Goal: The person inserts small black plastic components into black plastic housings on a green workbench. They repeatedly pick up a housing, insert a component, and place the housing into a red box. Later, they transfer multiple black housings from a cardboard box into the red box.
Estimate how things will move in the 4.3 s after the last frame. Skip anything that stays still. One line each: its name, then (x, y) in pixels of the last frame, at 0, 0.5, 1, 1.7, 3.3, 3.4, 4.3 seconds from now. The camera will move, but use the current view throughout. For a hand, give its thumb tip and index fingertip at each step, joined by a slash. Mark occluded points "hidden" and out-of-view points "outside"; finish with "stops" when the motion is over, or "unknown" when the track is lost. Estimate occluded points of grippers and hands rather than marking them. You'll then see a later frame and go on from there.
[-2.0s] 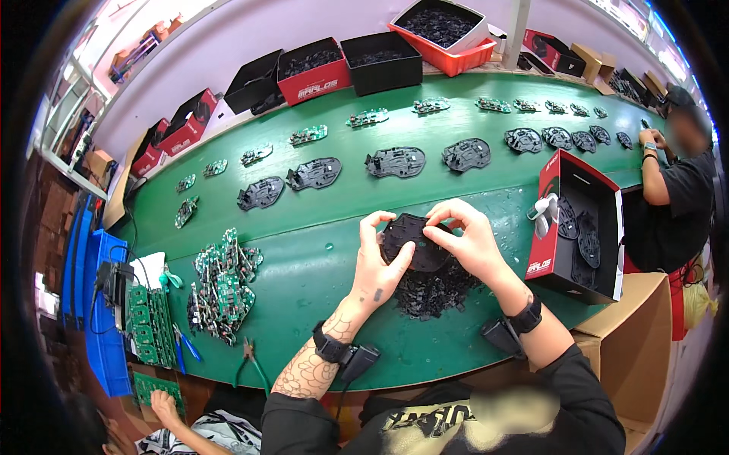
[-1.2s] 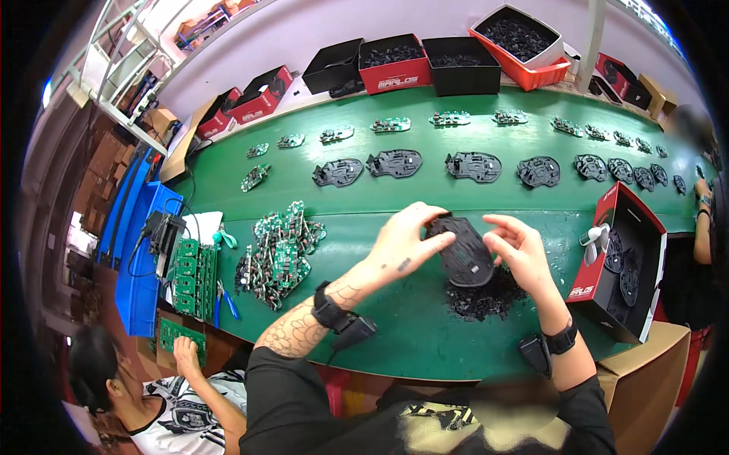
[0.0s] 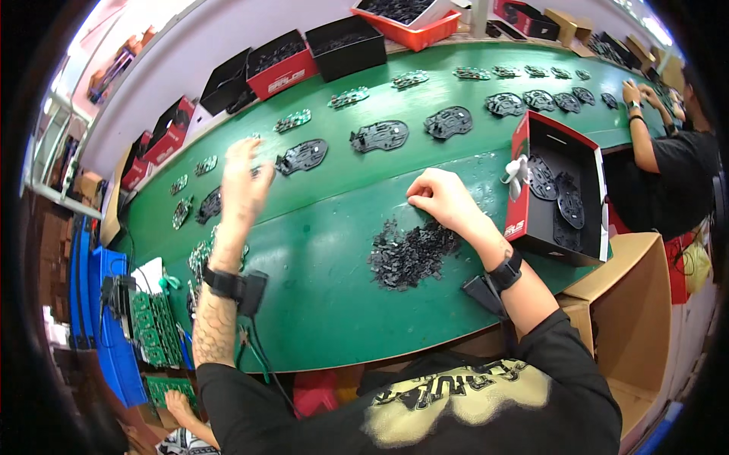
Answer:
black plastic mouse housing: (569, 201) (569, 201) (555, 220) (400, 153) (351, 214) (351, 215) (327, 205)
left hand: (266, 167)/(256, 145) (551, 208)/(551, 196) (557, 232)/(559, 207) (381, 135)/(385, 126) (348, 204)/(341, 187) (348, 205)/(342, 187) (319, 194)/(315, 185)
right hand: (411, 202)/(410, 192) (403, 195)/(401, 190) (399, 198)/(403, 193) (401, 191)/(404, 183) (377, 226)/(377, 217) (376, 226)/(377, 217) (375, 245)/(373, 238)

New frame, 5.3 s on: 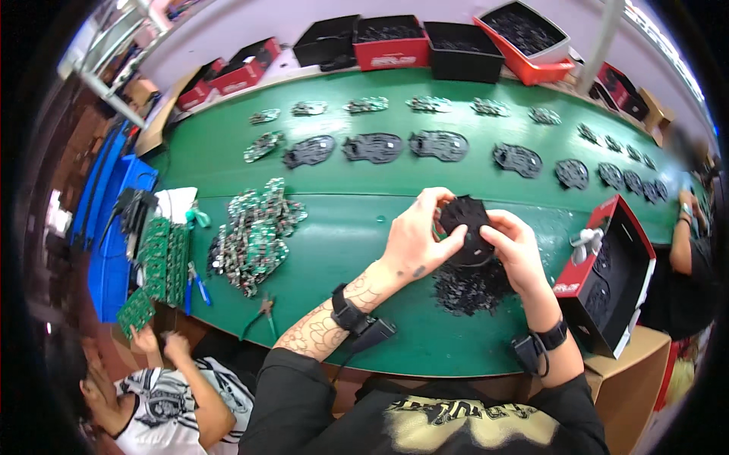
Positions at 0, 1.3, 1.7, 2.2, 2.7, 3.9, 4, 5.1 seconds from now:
black plastic mouse housing: (466, 230) (257, 151) (289, 148) stops
green circuit board: (263, 146) (263, 146) (251, 129) (246, 119) (257, 115) stops
green circuit board: hidden hidden hidden hidden hidden (212, 127) (217, 125) (238, 127)
left hand: (460, 229)/(446, 199) (245, 147)/(233, 151) (254, 143)/(250, 140) (242, 125)/(241, 121) (212, 128)/(209, 131) (203, 128)/(205, 133) (204, 130)/(206, 135) unknown
right hand: (481, 234)/(475, 221) (494, 215)/(490, 213) (490, 215)/(486, 213) (492, 217)/(489, 214) (494, 216)/(491, 214) (494, 216)/(491, 213) (493, 215)/(490, 213) (459, 239)/(460, 229)

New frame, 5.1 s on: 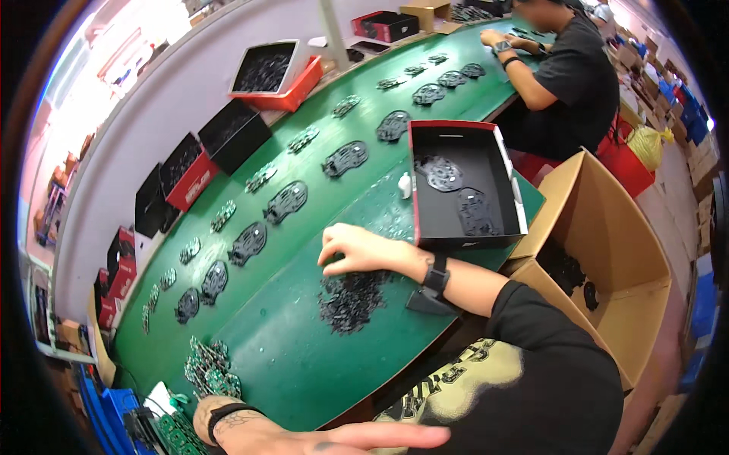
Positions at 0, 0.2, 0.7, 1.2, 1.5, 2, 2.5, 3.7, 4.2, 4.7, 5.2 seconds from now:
black plastic mouse housing: (475, 213) (475, 213) (486, 206) (420, 166) (274, 270) (294, 264) (299, 266) (283, 269) (277, 272) (297, 274) (295, 282)
left hand: outside (415, 287)/(450, 286) (481, 219)/(484, 208) (383, 137)/(377, 129) (261, 260)/(253, 246) (280, 258)/(279, 249) (295, 262)/(287, 252) (279, 264)/(272, 259) (275, 271)/(267, 265) (298, 275)/(280, 260) (283, 273)/(264, 259)
right hand: (331, 268)/(327, 260) (335, 270)/(326, 257) (348, 284)/(343, 277) (341, 255)/(333, 244) (337, 276)/(331, 268) (328, 263)/(326, 260) (328, 267)/(322, 263) (320, 276)/(325, 270) (323, 296)/(325, 290) (313, 267)/(313, 257) (313, 268)/(305, 255)

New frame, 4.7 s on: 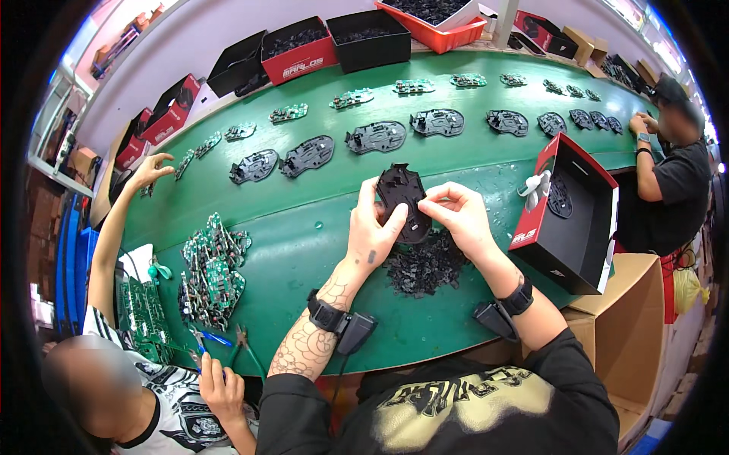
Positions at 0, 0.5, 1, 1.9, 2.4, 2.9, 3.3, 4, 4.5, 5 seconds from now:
black plastic mouse housing: (404, 204) (407, 209) (216, 152) (236, 179) stops
left hand: (403, 206)/(386, 179) (391, 194)/(379, 166) (206, 161)/(195, 169) (444, 244)/(467, 219) (489, 338)/(514, 345) (482, 341)/(496, 349) (487, 344)/(500, 350) stops
right hand: (421, 206)/(423, 196) (424, 207)/(419, 189) (427, 211)/(428, 202) (544, 294)/(553, 281) (605, 372)/(593, 379) (547, 343)/(535, 343) (541, 336)/(533, 337) (539, 334)/(535, 341) (530, 331)/(543, 326) (548, 333)/(554, 325)

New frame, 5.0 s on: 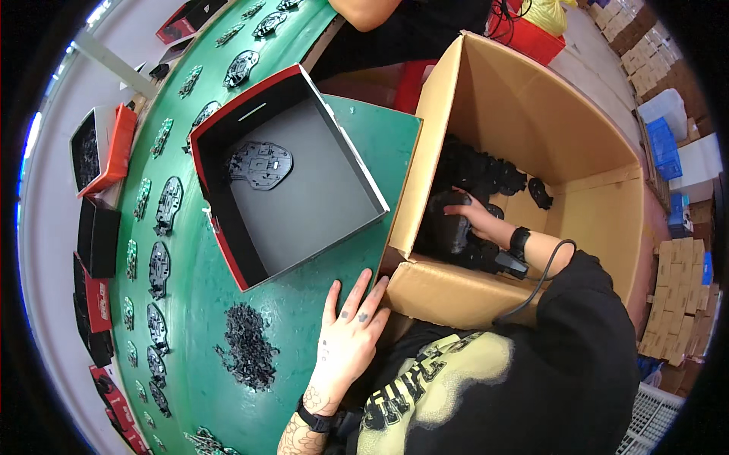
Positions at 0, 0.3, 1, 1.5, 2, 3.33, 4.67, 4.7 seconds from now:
bunch of black mouse housings: (449, 222) (485, 197) (313, 140) (274, 194) stops
bunch of black mouse housings: hidden hidden hidden hidden hidden (454, 187) (499, 144) (482, 141)
left hand: (367, 327)/(385, 314) (366, 326)/(384, 313) (379, 318)/(387, 306) (385, 322)/(387, 310) (381, 330)/(386, 320) (369, 329)/(386, 320) stops
right hand: (447, 209)/(449, 189) (497, 191)/(485, 172) (332, 114)/(320, 105) (487, 80)/(481, 77) (475, 170)/(485, 180) (442, 165)/(457, 164) (513, 132)/(488, 96) (495, 129)/(469, 89)

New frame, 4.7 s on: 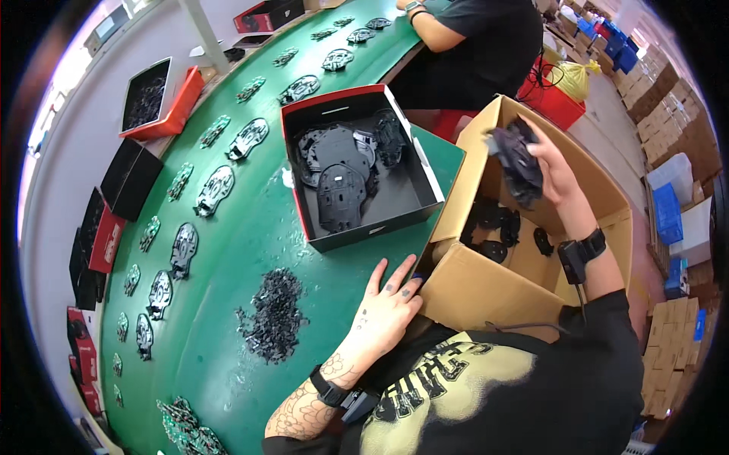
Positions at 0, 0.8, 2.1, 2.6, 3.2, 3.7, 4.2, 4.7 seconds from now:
bunch of black mouse housings: (516, 160) (339, 195) (339, 195) (339, 195) (339, 195) (339, 195) (339, 195) hidden
bunch of black mouse housings: hidden hidden (458, 210) (520, 178) (314, 137) (303, 159) (322, 167) (322, 167)
left hand: (400, 310)/(412, 304) (392, 319)/(410, 312) (391, 317)/(408, 311) (393, 317)/(409, 308) (395, 312)/(406, 306) (393, 315)/(404, 309) (388, 316)/(404, 308) (389, 320)/(403, 316)
right hand: (528, 149)/(509, 121) (479, 189)/(479, 198) (448, 208)/(463, 203) (521, 164)/(510, 167) (314, 148)/(320, 120) (337, 161)/(336, 121) (365, 180)/(345, 145) (486, 219)/(506, 212)

